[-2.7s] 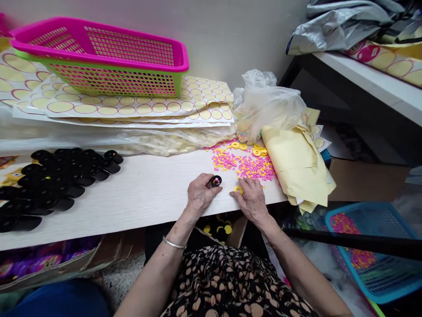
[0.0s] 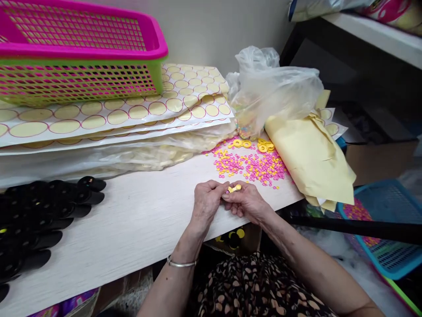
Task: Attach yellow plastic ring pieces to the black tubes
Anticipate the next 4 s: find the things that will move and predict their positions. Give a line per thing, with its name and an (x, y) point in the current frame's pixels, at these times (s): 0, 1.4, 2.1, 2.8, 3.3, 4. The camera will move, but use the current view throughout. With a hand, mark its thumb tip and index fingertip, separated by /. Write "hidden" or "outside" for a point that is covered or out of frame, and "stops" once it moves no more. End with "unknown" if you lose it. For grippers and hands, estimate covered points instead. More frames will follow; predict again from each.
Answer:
yellow plastic ring piece: (234, 188) (230, 195) (232, 192) (232, 193) (232, 205) (259, 236)
left hand: (232, 183)/(229, 193) (228, 186)/(228, 195) (229, 186)/(227, 195) (228, 185)/(230, 197) (241, 212)/(239, 204) (260, 238)/(265, 237)
right hand: (223, 196)/(228, 193) (227, 190)/(227, 196) (221, 199)/(228, 195) (229, 198)/(230, 191) (243, 205)/(235, 198) (261, 253)/(242, 218)

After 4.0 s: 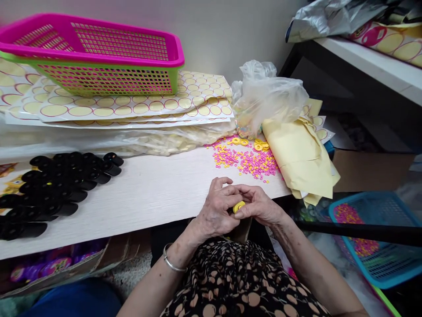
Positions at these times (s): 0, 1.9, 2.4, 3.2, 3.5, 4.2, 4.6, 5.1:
black plastic tube: hidden (135, 192) (211, 172) stops
left hand: (240, 212)/(244, 212) (146, 192)/(132, 188) (215, 177)/(211, 169) (216, 179)/(214, 171) (214, 180)/(216, 174) (218, 181)/(214, 169) stops
right hand: (237, 217)/(227, 193) (258, 148)/(259, 145) (237, 161)/(236, 164) (230, 180)/(227, 182) (246, 167)/(244, 169) (229, 179)/(226, 182) (234, 173)/(231, 178) (251, 177)/(249, 181)

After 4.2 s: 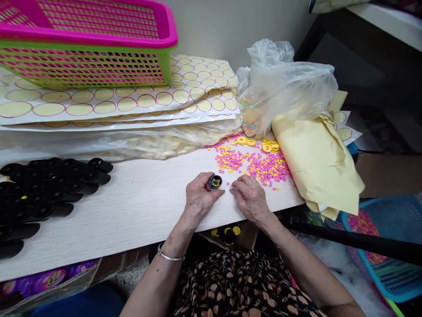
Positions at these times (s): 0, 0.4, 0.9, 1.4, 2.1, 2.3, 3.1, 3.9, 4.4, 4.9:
left hand: (222, 190)/(217, 176) (220, 188)/(218, 178) (221, 187)/(219, 178) (221, 186)/(218, 178) (221, 188)/(219, 180) (221, 189)/(220, 181) (221, 189)/(219, 181) (217, 190)/(220, 187) (220, 188)/(220, 184) (219, 188)/(218, 180)
right hand: (234, 188)/(231, 190) (240, 180)/(236, 186) (260, 187)/(258, 191) (269, 183)/(269, 188) (236, 194)/(233, 199) (235, 193)/(232, 195) (237, 184)/(236, 188) (218, 182)/(216, 188) (230, 176)/(228, 177) (266, 148)/(265, 143)

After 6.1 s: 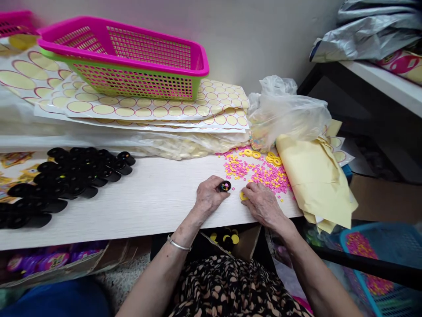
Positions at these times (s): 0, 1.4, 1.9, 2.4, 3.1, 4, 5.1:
yellow plastic ring piece: (243, 195) (231, 185) (234, 184) (231, 179) (227, 189) (241, 225) (272, 271)
left hand: (228, 193)/(227, 187) (230, 180)/(230, 184) (231, 179)/(229, 186) (233, 173)/(227, 183) (228, 178)/(226, 187) (250, 236)/(248, 220) (274, 274)/(278, 270)
right hand: (245, 201)/(244, 197) (225, 189)/(223, 183) (223, 188)/(224, 184) (223, 184)/(228, 183) (226, 177)/(226, 186) (240, 235)/(235, 214) (272, 300)/(254, 250)

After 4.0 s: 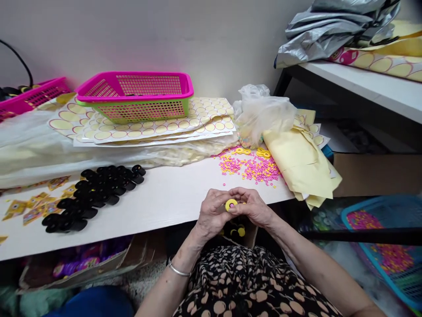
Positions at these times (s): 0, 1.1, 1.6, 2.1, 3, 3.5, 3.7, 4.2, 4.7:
yellow plastic ring piece: (231, 205) (258, 235) (250, 234) hidden hidden hidden hidden hidden hidden
black plastic tube: hidden hidden hidden hidden (187, 194) (215, 191) stops
left hand: (239, 213)/(236, 201) (260, 237)/(264, 235) (259, 241)/(260, 233) (117, 216)/(108, 216) (192, 196)/(188, 191) (221, 195)/(218, 190) stops
right hand: (229, 211)/(226, 198) (258, 254)/(243, 222) (251, 247)/(240, 223) (245, 236)/(231, 233) (225, 185)/(224, 190) (227, 184)/(227, 186) (227, 183)/(228, 187) (229, 180)/(228, 185) (219, 185)/(217, 189)

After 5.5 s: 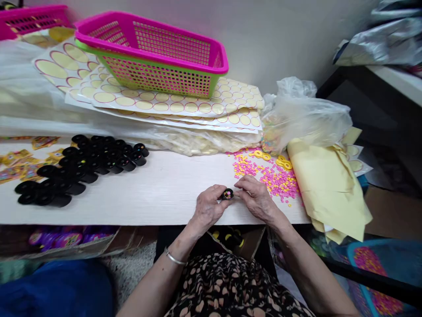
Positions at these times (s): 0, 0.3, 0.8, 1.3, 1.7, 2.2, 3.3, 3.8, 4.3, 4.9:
yellow plastic ring piece: hidden hidden hidden (243, 195) (245, 189) (226, 192) (227, 194) (234, 209) (245, 224) (260, 250)
left hand: (230, 201)/(230, 195) (228, 199)/(228, 193) (228, 199)/(228, 193) (230, 201)/(229, 194) (231, 202)/(230, 195) (223, 202)/(227, 200) (228, 184)/(225, 198) (245, 221)/(242, 207) (255, 241)/(253, 221) (269, 274)/(271, 255)
right hand: (236, 190)/(233, 191) (284, 165)/(279, 164) (270, 156)/(265, 154) (246, 189)/(247, 198) (239, 193)/(241, 190) (228, 198)/(226, 199) (230, 186)/(227, 191) (241, 211)/(239, 203) (250, 232)/(244, 219) (265, 268)/(249, 242)

